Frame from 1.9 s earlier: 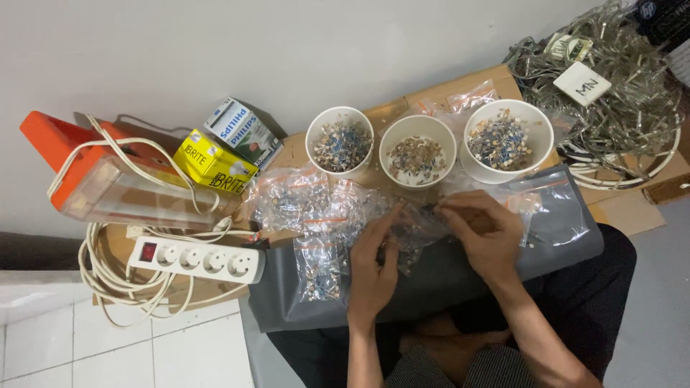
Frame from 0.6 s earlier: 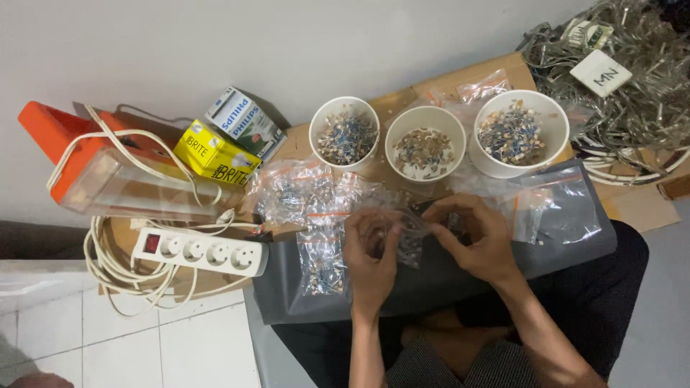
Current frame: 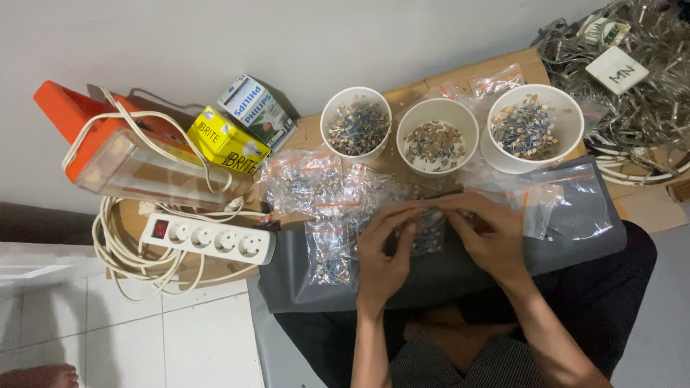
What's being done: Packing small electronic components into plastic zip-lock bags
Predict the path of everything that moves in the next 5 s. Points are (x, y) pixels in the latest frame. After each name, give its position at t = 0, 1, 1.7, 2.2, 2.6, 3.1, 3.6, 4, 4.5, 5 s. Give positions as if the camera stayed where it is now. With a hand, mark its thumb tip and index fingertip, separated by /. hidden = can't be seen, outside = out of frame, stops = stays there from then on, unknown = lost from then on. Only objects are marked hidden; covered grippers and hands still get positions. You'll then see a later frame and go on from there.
zip-lock bag filled with components: (418, 228) (389, 193) (379, 204) stops
clear zip-lock bag: hidden hidden hidden hidden (484, 199) (482, 207) (487, 208) (505, 219) (419, 206) (402, 209)
left hand: (413, 219)/(423, 205) (387, 209)/(383, 189) (401, 221)/(409, 203) (396, 224)/(405, 209) (396, 223)/(405, 211) (400, 218)/(410, 210) (415, 226)/(426, 213) (413, 228)/(422, 214) (408, 221)/(388, 184) (395, 220)/(367, 184)
right hand: (442, 208)/(438, 205) (495, 191)/(483, 189) (476, 192)/(462, 186) (481, 199)/(466, 190) (481, 213)/(473, 190) (501, 237)/(506, 207) (512, 233)/(514, 212) (526, 242)/(518, 235) (451, 222)/(444, 218) (425, 222)/(434, 196)

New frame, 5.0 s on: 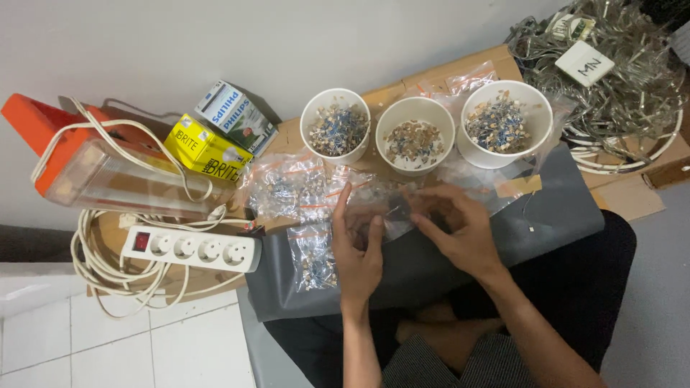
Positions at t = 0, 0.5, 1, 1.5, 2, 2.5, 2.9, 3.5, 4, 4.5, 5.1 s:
clear zip-lock bag: (383, 207) (393, 212) (400, 219) (402, 221) (465, 211) (447, 209) (449, 195) (426, 221) (419, 230) (398, 241) (388, 231)
clear zip-lock bags with orange strip: (507, 170) (507, 170) (498, 181) (497, 177) (486, 194) (471, 192) (478, 185) stops
left hand: (376, 218)/(346, 184) (422, 229)/(403, 191) (419, 224)/(388, 190) (423, 232)/(387, 192) (477, 223)/(456, 191) (448, 206)/(435, 176) (495, 218)/(461, 197) (422, 207)/(390, 186) (403, 215)/(392, 212) (375, 234)/(393, 226) (396, 229)/(383, 196)
right hand: (407, 218)/(414, 192) (419, 216)/(417, 211) (508, 192)/(578, 178) (515, 197)/(543, 186) (474, 255)/(498, 242) (493, 256)/(488, 235) (494, 228)/(485, 207) (463, 234)/(450, 224) (438, 225)/(450, 192) (438, 233)/(431, 235) (439, 211)/(442, 199)

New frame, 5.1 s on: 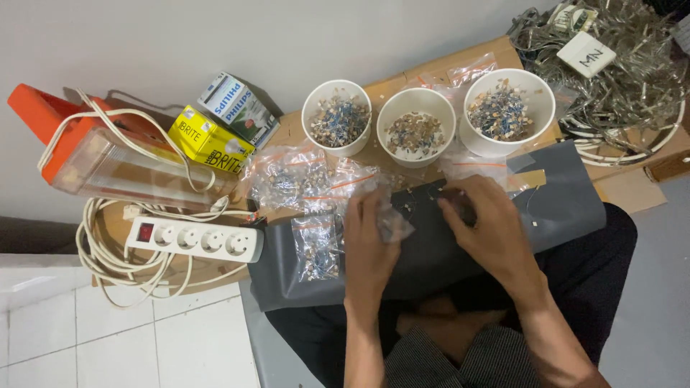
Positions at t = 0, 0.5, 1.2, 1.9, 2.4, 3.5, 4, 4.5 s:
clear zip-lock bag: (390, 221) (372, 202) (352, 260) (386, 227) (379, 223) (394, 230) (385, 226) (401, 221)
left hand: (398, 219)/(385, 185) (370, 198)/(357, 163) (380, 276)/(357, 217) (419, 249)/(392, 182) (406, 241)/(373, 184) (422, 245)/(394, 194) (418, 241)/(386, 191) (419, 240)/(388, 186)
right hand: (441, 201)/(444, 189) (469, 214)/(452, 198) (470, 207)/(464, 186) (436, 199)/(438, 189) (429, 212)/(426, 203) (394, 227)/(383, 234) (389, 237)/(383, 240) (420, 233)/(407, 228)

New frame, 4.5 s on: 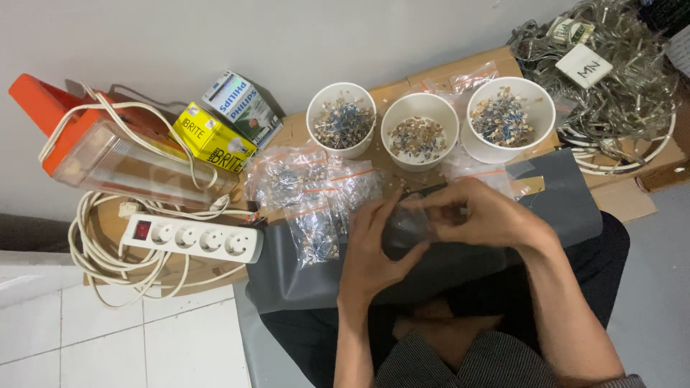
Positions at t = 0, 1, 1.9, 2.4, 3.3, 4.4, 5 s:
clear zip-lock bag: (410, 224) (381, 229) (395, 228) (397, 229) (399, 223) (398, 224) (387, 220)
left hand: (427, 244)/(399, 189) (397, 221)/(392, 218) (422, 234)/(397, 201) (421, 233)/(399, 203) (423, 228)/(395, 197) (423, 235)/(398, 199) (414, 233)/(380, 195)
right hand: (429, 237)/(416, 232) (424, 205)/(416, 196) (419, 206)/(417, 201) (434, 195)/(430, 189) (431, 192)/(428, 191) (424, 209)/(429, 187) (439, 197)/(428, 189)

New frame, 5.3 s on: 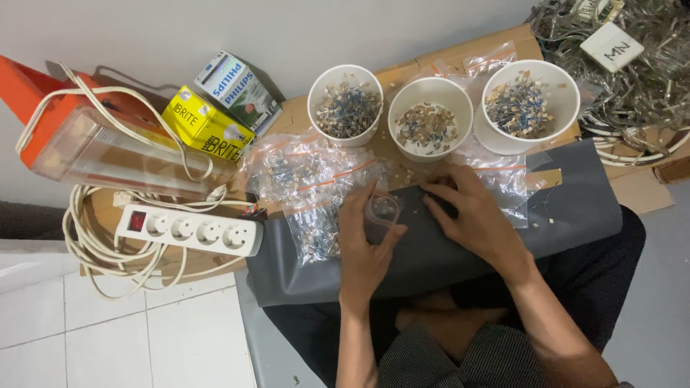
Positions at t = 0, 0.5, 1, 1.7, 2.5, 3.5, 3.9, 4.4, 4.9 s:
clear zip-lock bag: (381, 213) (390, 214) (402, 217) (399, 222) (395, 233) (417, 225) (421, 225) (424, 222) (401, 214)
left hand: (410, 221)/(374, 180) (417, 226)/(382, 183) (423, 228)/(398, 188) (421, 234)/(396, 189) (422, 247)/(388, 186) (433, 238)/(414, 189) (439, 241)/(424, 193) (447, 242)/(428, 192) (421, 225)/(391, 175)
right hand: (427, 197)/(421, 186) (444, 183)/(439, 182) (451, 185)/(447, 185) (441, 201)/(435, 201) (451, 195)/(460, 171) (464, 208)/(482, 187) (443, 219)/(452, 195) (436, 221)/(435, 206) (428, 205)/(428, 189)

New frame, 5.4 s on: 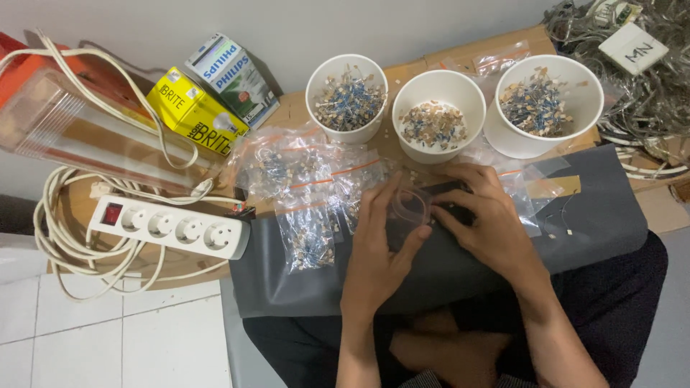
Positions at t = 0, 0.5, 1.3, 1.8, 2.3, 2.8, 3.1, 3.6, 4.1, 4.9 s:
clear zip-lock bag: (408, 211) (408, 212) (411, 213) (417, 216) (424, 224) (407, 211) (400, 208) (397, 188) (412, 200) (418, 212)
left hand: (428, 225)/(398, 172) (429, 222)/(397, 171) (428, 225)/(405, 176) (434, 231)/(414, 181) (446, 241)/(429, 188) (430, 224)/(404, 176) (420, 219)/(391, 174) (415, 210)/(377, 150) (436, 213)/(408, 168) (441, 225)/(424, 176)
right hand: (430, 209)/(429, 200) (442, 201)/(432, 195) (434, 211)/(429, 198) (453, 199)/(455, 194) (445, 216)/(457, 186) (470, 185)/(461, 173) (422, 196)/(418, 179) (433, 181)/(434, 177) (459, 182)/(464, 169) (443, 195)/(459, 188)

